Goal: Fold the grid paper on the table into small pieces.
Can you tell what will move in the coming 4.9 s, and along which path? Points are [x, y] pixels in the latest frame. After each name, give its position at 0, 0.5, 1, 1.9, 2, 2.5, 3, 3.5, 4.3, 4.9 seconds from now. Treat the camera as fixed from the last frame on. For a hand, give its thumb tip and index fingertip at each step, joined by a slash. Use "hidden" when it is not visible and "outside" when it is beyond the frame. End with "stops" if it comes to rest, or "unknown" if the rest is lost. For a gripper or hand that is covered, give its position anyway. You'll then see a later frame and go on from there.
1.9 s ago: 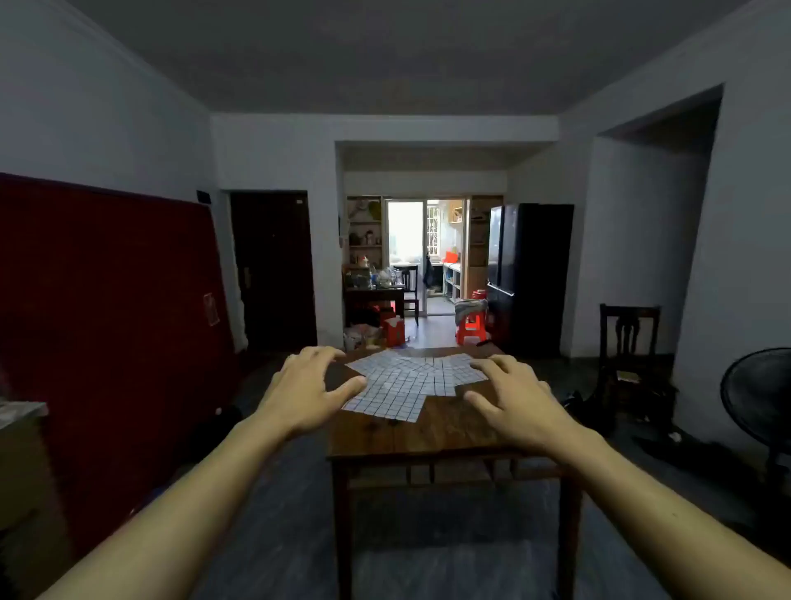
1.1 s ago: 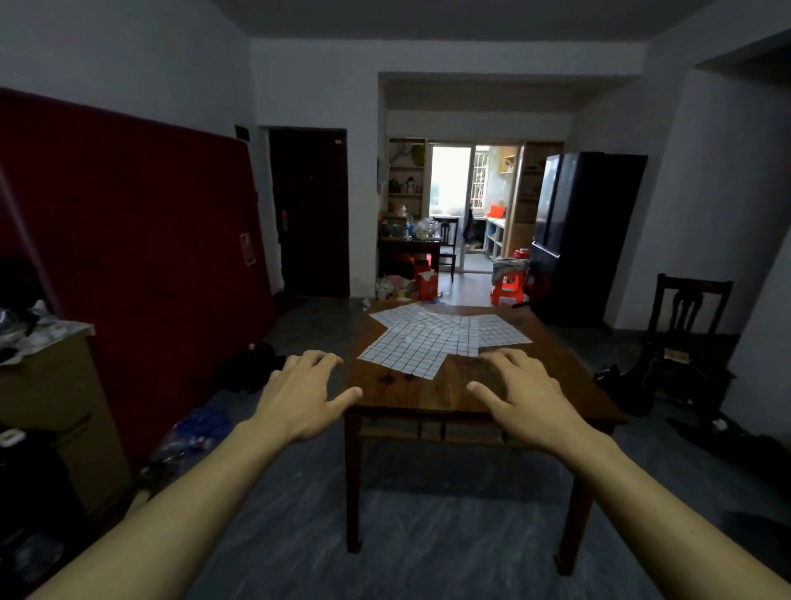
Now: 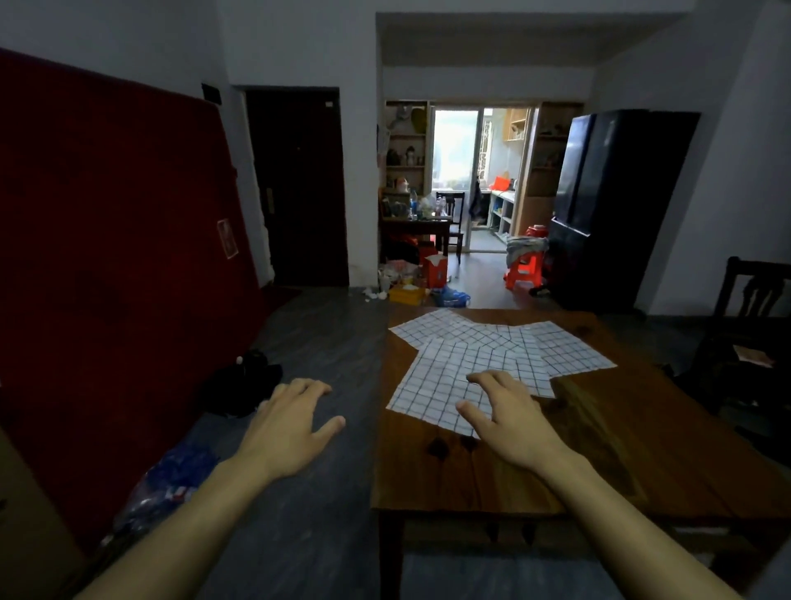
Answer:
white grid-patterned sheet: [450, 385] [450, 385] [450, 385] [450, 385] [450, 385] [450, 385] [450, 385] [460, 382] [435, 352] [420, 346]
left hand: [346, 415]/[333, 384] [333, 345]/[328, 331] [334, 317]/[337, 307] [405, 337]/[418, 329] [405, 343]/[418, 335] [403, 376]/[419, 375] [405, 400]/[420, 395] [405, 400]/[414, 402] [399, 326]/[398, 326] [378, 323]/[378, 317]
right hand: [456, 397]/[466, 371] [413, 339]/[425, 326] [389, 330]/[405, 321] [442, 348]/[457, 346] [440, 354]/[455, 354] [424, 391]/[442, 392] [426, 411]/[446, 404] [421, 419]/[444, 411] [426, 358]/[427, 367] [411, 357]/[409, 356]

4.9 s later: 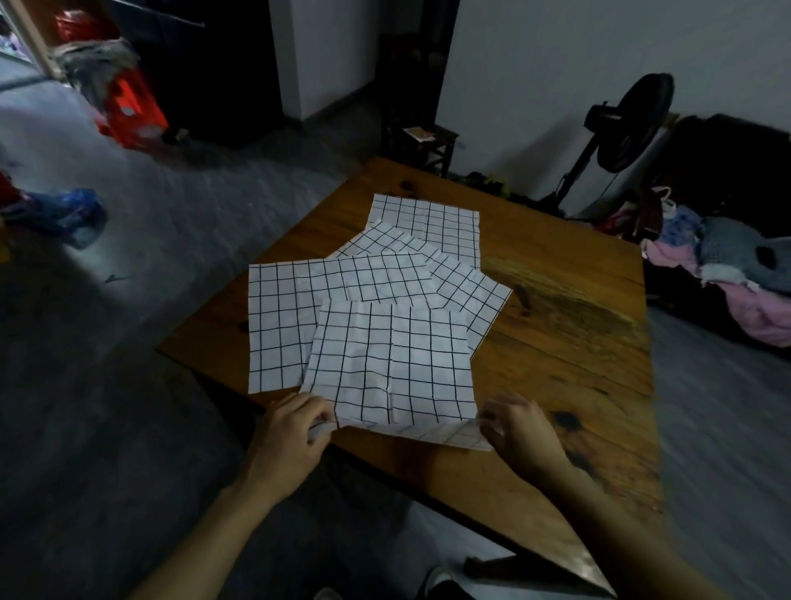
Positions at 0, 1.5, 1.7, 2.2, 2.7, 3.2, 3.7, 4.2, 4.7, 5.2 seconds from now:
white grid-patterned sheet: [391, 377] [400, 337] [398, 348] [398, 361] [405, 352] [387, 335] [372, 337] stops
left hand: [329, 432]/[332, 427] [339, 260]/[331, 269] [331, 289]/[322, 296] [316, 387]/[324, 356] [324, 379]/[325, 370] [299, 355]/[301, 352] [296, 340]/[296, 340] [294, 333]/[295, 330] [292, 345]/[294, 322] [286, 347]/[289, 331]
right hand: [480, 424]/[478, 426] [476, 302]/[476, 306] [474, 313]/[473, 318] [466, 312]/[463, 314] [477, 312]/[474, 314] [456, 274]/[462, 278] [434, 342]/[457, 338] [431, 376]/[443, 350] [449, 359]/[450, 342] [444, 361]/[441, 351]

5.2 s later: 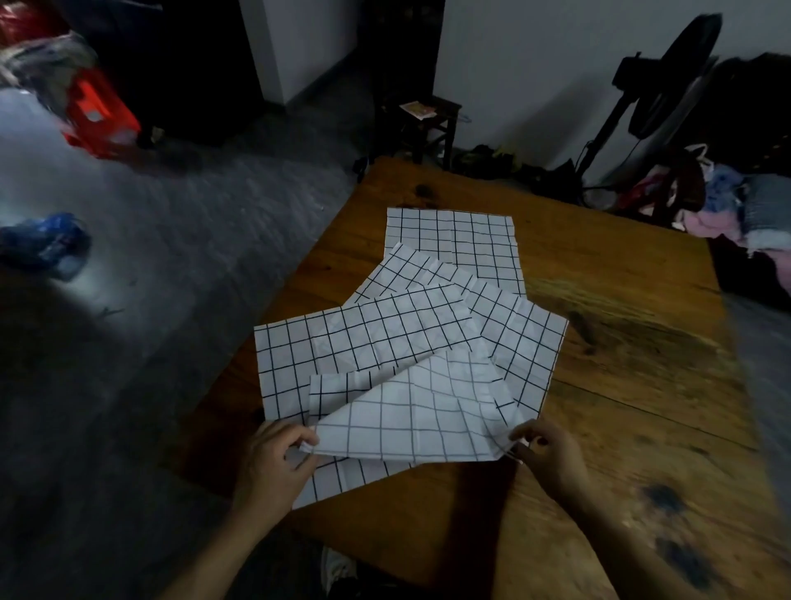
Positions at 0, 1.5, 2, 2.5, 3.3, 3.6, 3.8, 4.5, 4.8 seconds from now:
white grid-patterned sheet: [414, 411] [430, 444] [447, 418] [437, 417] [437, 422] [434, 424] [434, 422] [434, 433] [435, 433]
left hand: [316, 464]/[318, 450] [359, 361]/[359, 355] [382, 367]/[380, 343] [371, 366]/[358, 351] [365, 385]/[368, 364] [369, 406]/[375, 377] [368, 403]/[378, 386] [339, 411]/[357, 404] [345, 416]/[367, 417]
right hand: [512, 449]/[509, 440] [549, 398]/[547, 402] [504, 388]/[514, 372] [473, 405]/[480, 393] [473, 404]/[476, 401] [466, 402]/[472, 397] [468, 406]/[470, 404] [470, 405]/[473, 397] [470, 405]/[474, 396]

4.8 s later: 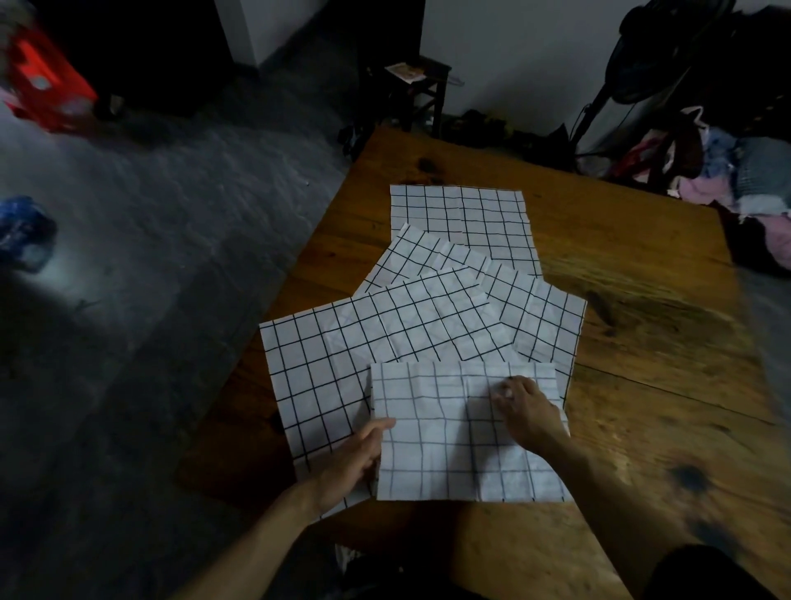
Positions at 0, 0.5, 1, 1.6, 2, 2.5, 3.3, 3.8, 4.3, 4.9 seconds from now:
white grid-patterned sheet: [467, 430] [466, 433] [457, 429] [463, 428] [461, 429] [466, 430] [457, 428] [462, 426] [460, 425] [469, 379]
left hand: [380, 425]/[397, 419] [374, 434]/[409, 465] [355, 433]/[358, 438] [450, 403]/[446, 350] [443, 415]/[437, 366] [412, 391]/[400, 350] [408, 387]/[404, 354] [427, 379]/[427, 345] [427, 364]/[427, 361] [438, 336]/[436, 314]
right hand: [497, 397]/[499, 386] [498, 394]/[501, 384] [493, 425]/[506, 385] [472, 403]/[472, 375] [469, 403]/[471, 364] [527, 397]/[537, 364] [489, 405]/[490, 360] [490, 388]/[489, 356] [460, 374]/[460, 343] [484, 331]/[485, 335]

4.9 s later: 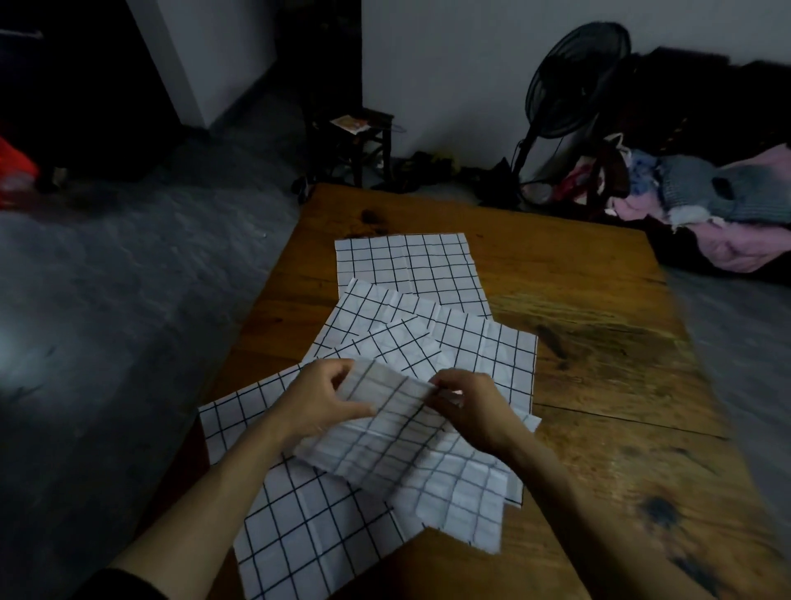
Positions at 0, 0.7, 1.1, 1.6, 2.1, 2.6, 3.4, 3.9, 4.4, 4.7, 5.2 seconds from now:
white grid-patterned sheet: [414, 452] [442, 381] [421, 324] [409, 441] [403, 454] [407, 426] [409, 413] stops
left hand: [377, 410]/[374, 386] [373, 333]/[360, 330] [358, 306]/[360, 299] [355, 499]/[359, 493] [352, 508]/[356, 509] [367, 422]/[360, 417] [365, 455]/[363, 426] [414, 488]/[416, 433] [351, 501]/[341, 454] [370, 490]/[360, 445] [375, 506]/[374, 473]
right hand: [425, 396]/[427, 400] [487, 333]/[478, 335] [497, 326]/[487, 316] [479, 490]/[468, 482] [466, 510]/[442, 474] [451, 469]/[452, 474] [460, 451]/[469, 429] [412, 453]/[421, 421] [450, 461]/[462, 422] [460, 478]/[458, 423] [420, 494]/[419, 455]

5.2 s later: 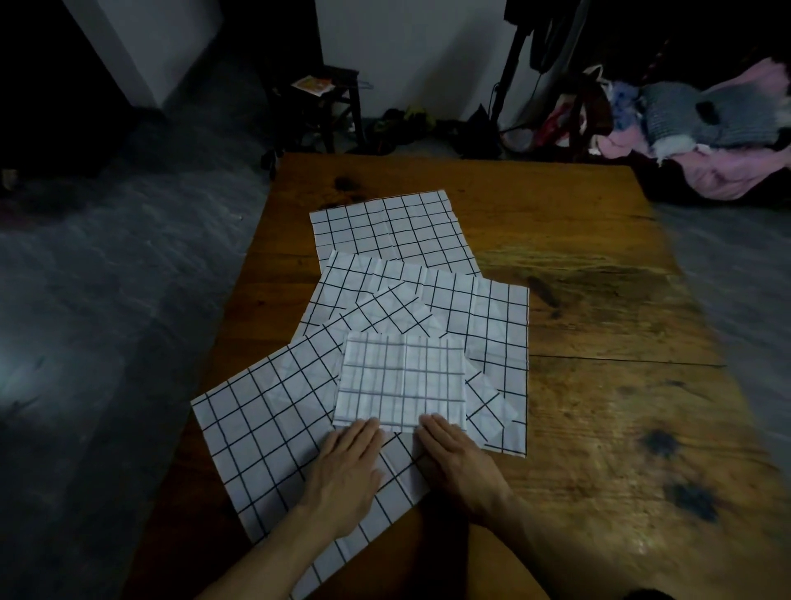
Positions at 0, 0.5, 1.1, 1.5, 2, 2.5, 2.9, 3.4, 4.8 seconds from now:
white grid-patterned sheet: [402, 380] [402, 380] [404, 380] [404, 379] [416, 372] [426, 380] [436, 387] [421, 428] [424, 455]
left hand: [381, 475]/[378, 443] [353, 468]/[359, 439] [349, 455]/[380, 415] [331, 456]/[355, 417] [384, 407]/[390, 400] [412, 390]/[407, 376] [393, 385]/[386, 387] [378, 394]/[381, 375] [400, 454]/[404, 414]
right hand: [424, 458]/[419, 420] [461, 464]/[455, 431] [440, 444]/[435, 408] [433, 442]/[434, 406] [425, 425]/[429, 384] [446, 366]/[441, 366] [469, 361]/[467, 364] [473, 390]/[466, 386] [457, 458]/[450, 424]

